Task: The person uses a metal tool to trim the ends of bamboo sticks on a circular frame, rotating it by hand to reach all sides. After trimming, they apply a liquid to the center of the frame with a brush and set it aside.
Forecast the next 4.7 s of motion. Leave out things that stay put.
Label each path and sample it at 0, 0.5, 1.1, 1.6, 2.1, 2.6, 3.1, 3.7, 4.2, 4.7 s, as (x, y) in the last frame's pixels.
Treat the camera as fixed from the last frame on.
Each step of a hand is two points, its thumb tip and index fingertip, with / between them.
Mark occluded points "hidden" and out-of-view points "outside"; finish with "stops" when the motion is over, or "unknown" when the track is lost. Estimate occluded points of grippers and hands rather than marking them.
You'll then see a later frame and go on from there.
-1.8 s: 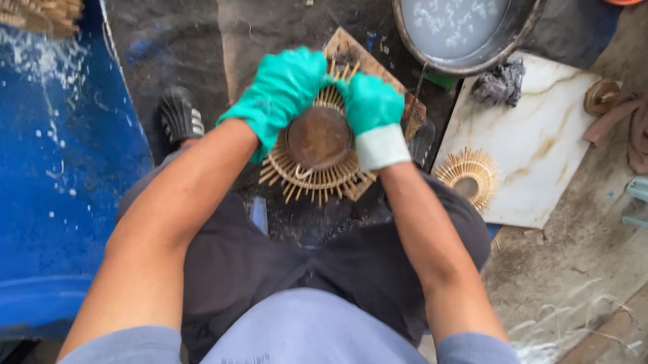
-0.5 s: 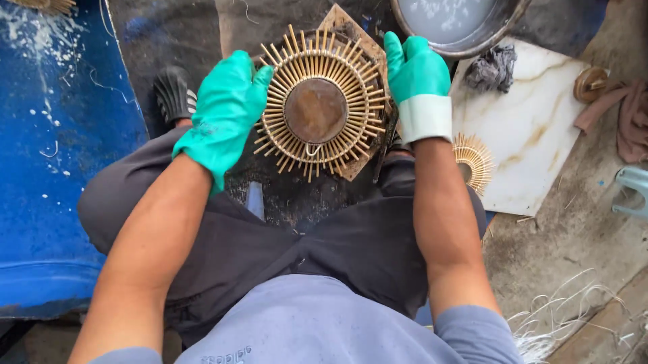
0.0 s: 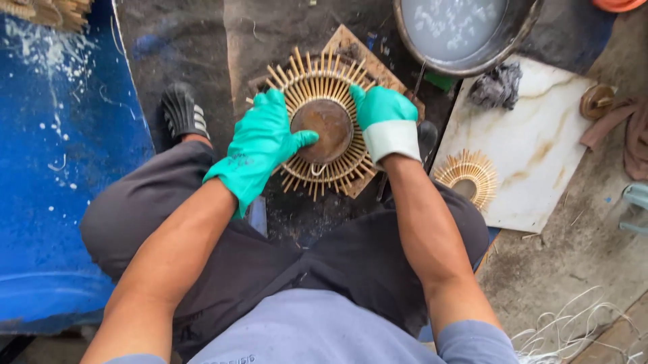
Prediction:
round bamboo sunburst frame with brown center: (321, 130) (327, 122) (328, 124) (333, 131) (335, 133) (338, 129) (343, 119) stops
left hand: (319, 129)/(273, 73) (315, 139)/(274, 93) (317, 140)/(272, 82) (329, 133)/(300, 65) (322, 147)/(294, 73) (333, 134)/(302, 58) (331, 142)/(300, 68) (328, 123)/(307, 61) (330, 132)/(299, 65) (324, 129)/(293, 83)
right hand: (355, 82)/(374, 101) (349, 69)/(375, 80) (356, 76)/(384, 88) (364, 98)/(386, 119) (374, 80)/(393, 97) (371, 77)/(392, 79) (372, 76)/(395, 90) (437, 48)/(437, 72) (380, 67)/(397, 85) (399, 55)/(421, 77)

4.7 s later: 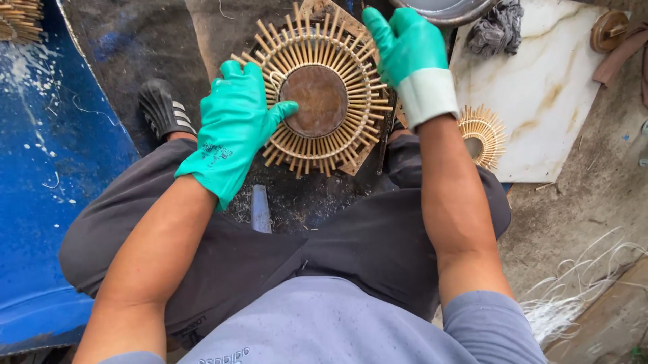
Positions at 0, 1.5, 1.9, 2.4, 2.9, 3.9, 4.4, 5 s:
round bamboo sunburst frame with brown center: (313, 101) (308, 103) (304, 103) (308, 101) (301, 124) (301, 124) (290, 90) (295, 85)
long dark metal cutting tool: (392, 106) (392, 106) (392, 106) (396, 90) (427, 74) (402, 76) (423, 67) (417, 75)
short wooden measuring stick: hidden hidden hidden (391, 82) (402, 38) (341, 70) (377, 85) (374, 91)
left hand: (295, 118)/(254, 74) (298, 127)/(247, 69) (301, 119)/(243, 51) (277, 96)/(243, 54) (305, 55)/(268, 8) (310, 76)/(295, 49) (312, 127)/(289, 59) (315, 123)/(301, 58)
right hand: (359, 24)/(389, 44) (348, 68)/(370, 89) (344, 52)/(374, 65) (380, 99)/(411, 84) (410, 78)/(414, 73) (373, 83)/(371, 80) (399, 86)/(410, 83) (394, 94)/(406, 90)

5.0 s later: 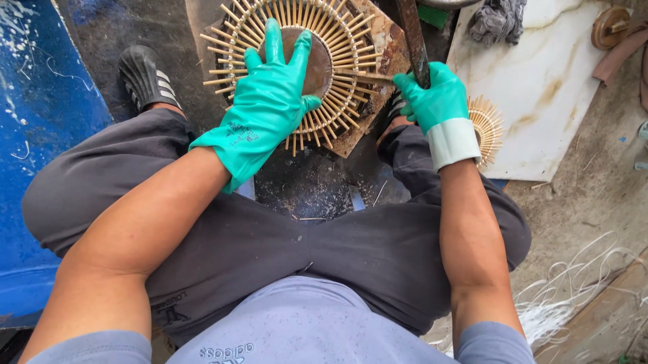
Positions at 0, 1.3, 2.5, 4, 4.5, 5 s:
long dark metal cutting tool: (419, 61) (402, 164) (489, 116) (434, 82) (437, 78) (439, 83)
short wooden measuring stick: (375, 77) (369, 159) (410, 112) (377, 93) stops
left hand: (313, 107)/(302, 37) (310, 108)/(312, 36) (307, 107)/(306, 36) (307, 102)/(316, 38) (311, 107)/(307, 37) (300, 110)/(319, 58)
right hand: (395, 80)/(407, 78) (385, 162)/(389, 136) (422, 106)/(424, 101) (396, 99)/(409, 98) stops

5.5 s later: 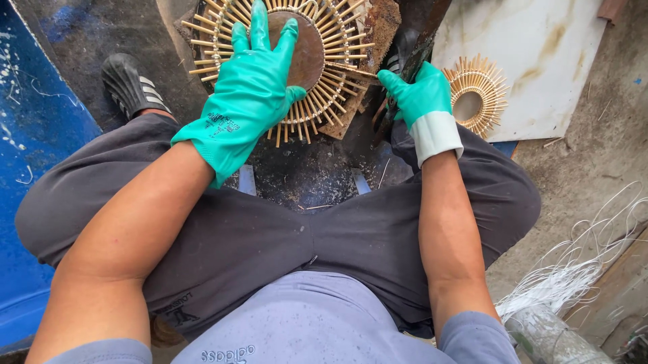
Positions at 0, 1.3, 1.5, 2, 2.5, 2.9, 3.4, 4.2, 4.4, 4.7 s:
round bamboo sunburst frame with brown center: (285, 53) (285, 55) (284, 64) (282, 62) (276, 55) (275, 64) (276, 54) (276, 48) stops
long dark metal cutting tool: (416, 56) (464, 125) (471, 115) (417, 52) (464, 72) (461, 85) (424, 44) (420, 40) (419, 42) (399, 122)
short wooden measuring stick: (362, 73) (344, 102) (337, 108) (362, 67) (347, 77) (323, 90) (362, 65) (363, 59) (362, 60) (363, 106)
left hand: (298, 95)/(290, 20) (290, 100)/(303, 31) (275, 97)/(308, 41) (295, 106)/(299, 32) (292, 100)/(304, 36) (291, 97)/(305, 40) (293, 97)/(294, 24) (291, 95)/(296, 19) stops
right hand: (381, 74)/(397, 73) (372, 95)/(374, 83) (377, 98)/(378, 88) (386, 67)/(401, 67) (378, 70)/(381, 66) (367, 77)/(373, 66) (385, 65)/(399, 63) (387, 55)/(403, 55) (384, 60)/(401, 59) (393, 97)/(393, 91)

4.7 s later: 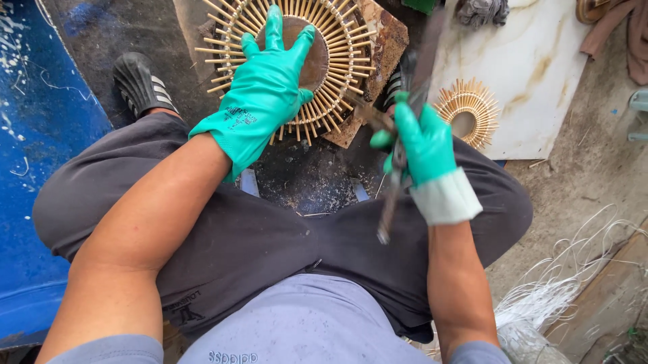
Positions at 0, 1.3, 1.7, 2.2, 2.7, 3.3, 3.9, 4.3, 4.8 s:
round bamboo sunburst frame with brown center: (291, 56) (291, 58) (291, 58) (299, 59) (297, 54) (295, 54) (302, 60) stops
long dark metal cutting tool: (406, 131) (374, 183) (464, 94) (432, 63) (420, 86) (389, 173) (430, 73) (421, 75) (420, 78)
short wooden measuring stick: (373, 114) (354, 166) (401, 92) (387, 67) (378, 97) (353, 173) (383, 76) (376, 82) (375, 85)
left hand: (303, 101)/(309, 29) (303, 99)/(312, 31) (289, 96)/(325, 50) (308, 101)/(316, 23) (311, 94)/(323, 24) (307, 98)/(319, 33) (317, 104)/(309, 27) (314, 105)/(315, 29) (307, 107)/(316, 36)
right hand: (402, 107)/(401, 102) (369, 157)/(350, 149) (433, 95)/(441, 86) (407, 65)/(426, 63) (404, 88)/(423, 59) (379, 152)/(375, 127) (404, 76)/(422, 74) (395, 80)/(429, 77) (391, 84)/(419, 79)

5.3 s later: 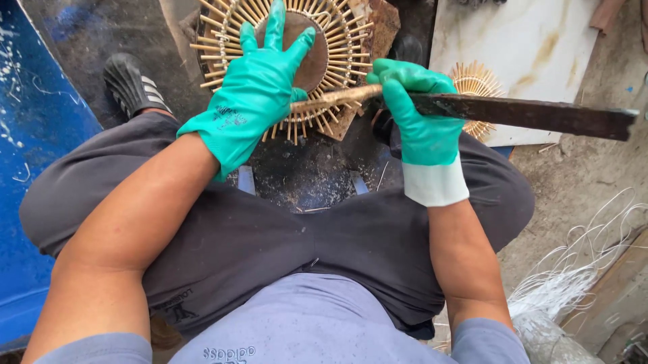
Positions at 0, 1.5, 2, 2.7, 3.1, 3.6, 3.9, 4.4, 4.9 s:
round bamboo sunburst frame with brown center: (289, 53) (287, 63) (284, 67) (278, 71) (276, 56) (274, 60) (281, 57) (288, 72) (291, 85)
long dark metal cutting tool: (476, 108) (474, 73) (482, 66) (446, 39) (408, 49) (410, 43) (415, 46) (451, 38) (383, 90)
short wooden measuring stick: (342, 97) (350, 77) (354, 57) (376, 40) (366, 52) (362, 60) (366, 56) (363, 38) (360, 22)
left hand: (295, 103)/(308, 38) (288, 112)/(306, 51) (282, 111)/(305, 67) (294, 94)/(262, 32) (299, 101)/(286, 27) (294, 99)/(291, 24) (295, 100)/(300, 29) (292, 107)/(290, 39) (282, 101)/(262, 50)
right hand: (387, 92)/(392, 84) (392, 66)/(395, 59) (397, 51)/(404, 45) (409, 37)/(423, 38) (384, 47)/(403, 42) (380, 55)/(402, 49) (387, 49)/(405, 43) (424, 37)/(439, 47) (379, 59)/(390, 60)

